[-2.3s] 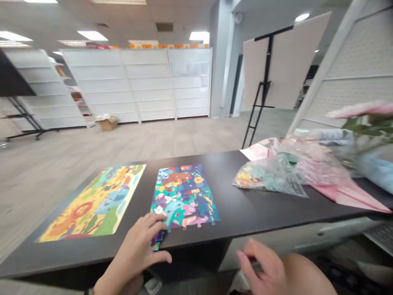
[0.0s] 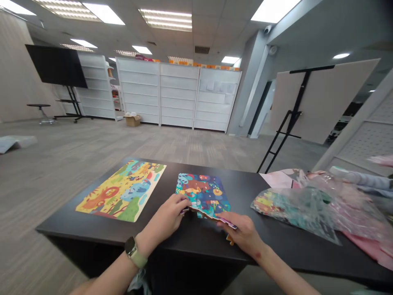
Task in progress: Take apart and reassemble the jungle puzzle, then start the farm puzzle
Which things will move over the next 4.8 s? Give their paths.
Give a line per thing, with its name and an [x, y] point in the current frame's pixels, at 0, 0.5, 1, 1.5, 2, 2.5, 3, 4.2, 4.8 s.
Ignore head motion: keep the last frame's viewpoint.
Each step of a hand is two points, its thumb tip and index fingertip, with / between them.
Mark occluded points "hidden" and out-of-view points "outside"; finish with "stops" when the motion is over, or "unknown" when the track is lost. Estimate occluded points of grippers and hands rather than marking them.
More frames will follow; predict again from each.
blue animal jigsaw puzzle: [202, 197] [203, 196] [200, 196] [200, 196] [197, 194] [202, 199] [202, 205] [204, 212] [197, 210]
clump of pink and teal puzzle pieces: hidden hidden hidden [218, 207] [216, 208] [230, 210] [245, 212] stops
left hand: [183, 209]/[192, 209] [186, 199]/[197, 193] [180, 206]/[196, 202] [181, 227]/[200, 223] [194, 213]/[207, 212] [202, 223]/[209, 216] [201, 223]/[201, 222] [192, 224]/[190, 214] [208, 253]/[215, 227]
right hand: [220, 225]/[216, 220] [230, 191]/[222, 184] [218, 228]/[211, 202] [225, 209]/[219, 207] [212, 213]/[210, 197] [229, 209]/[223, 199] [211, 262]/[200, 233] [204, 237]/[194, 232] [218, 261]/[212, 236]

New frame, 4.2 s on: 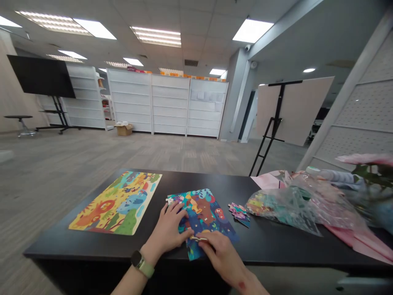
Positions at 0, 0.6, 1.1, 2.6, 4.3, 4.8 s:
blue animal jigsaw puzzle: [201, 217] [194, 217] [192, 216] [192, 216] hidden [189, 217]
clear plastic zip bag: [332, 203] [332, 203] [332, 203] [332, 203] [324, 204] [291, 241]
left hand: [190, 230]/[188, 221] [208, 257]/[212, 231] [204, 268]/[208, 234] [195, 237]/[200, 223] unknown
right hand: [203, 242]/[193, 238] [218, 265]/[210, 241] [212, 245]/[207, 228] [211, 249]/[206, 250] [332, 220]/[322, 209] unknown

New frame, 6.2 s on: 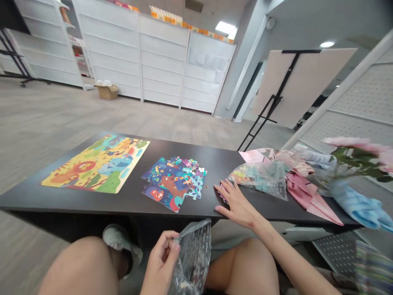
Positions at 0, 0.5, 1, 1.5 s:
clear plastic zip bag: [192, 258] [183, 248] [184, 254] [184, 247]
clump of pink and teal puzzle pieces: [222, 195] [197, 268] hidden hidden
left hand: [179, 240]/[180, 238] [182, 249]/[184, 257] [166, 237]/[168, 243] [170, 234]/[174, 240]
right hand: [215, 204]/[214, 185] [195, 253]/[190, 248] [200, 200]/[195, 187] [195, 170]/[193, 164]

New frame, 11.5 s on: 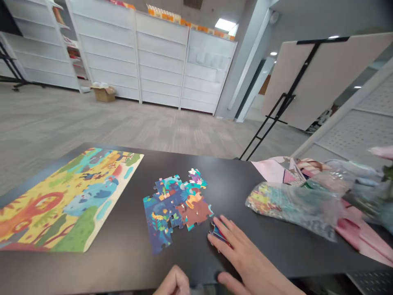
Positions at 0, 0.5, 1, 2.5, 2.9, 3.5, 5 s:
blue animal jigsaw puzzle: [176, 206] [176, 206] [176, 206] [166, 251] [166, 252] [164, 256] [165, 221]
stack of dark blue puzzle pieces: [219, 233] outside hidden hidden hidden hidden hidden
right hand: [219, 277]/[207, 239] outside outside [189, 254]/[172, 248] [180, 244]/[169, 244] [180, 246]/[168, 241] [182, 288]/[157, 290]

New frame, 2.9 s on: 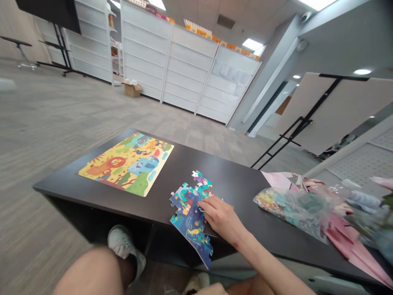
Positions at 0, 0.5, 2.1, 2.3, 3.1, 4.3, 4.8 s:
blue animal jigsaw puzzle: [192, 215] [193, 215] [198, 191] [198, 191] [198, 191] [198, 191] [204, 190]
clump of blue and teal puzzle pieces: hidden hidden [199, 238] [200, 221] [194, 211] hidden hidden
right hand: [206, 209]/[197, 208] [206, 209]/[198, 205] [207, 235]/[191, 231] [206, 219]/[189, 209] [191, 236]/[186, 211] [205, 204]/[199, 191] [203, 213]/[207, 194]

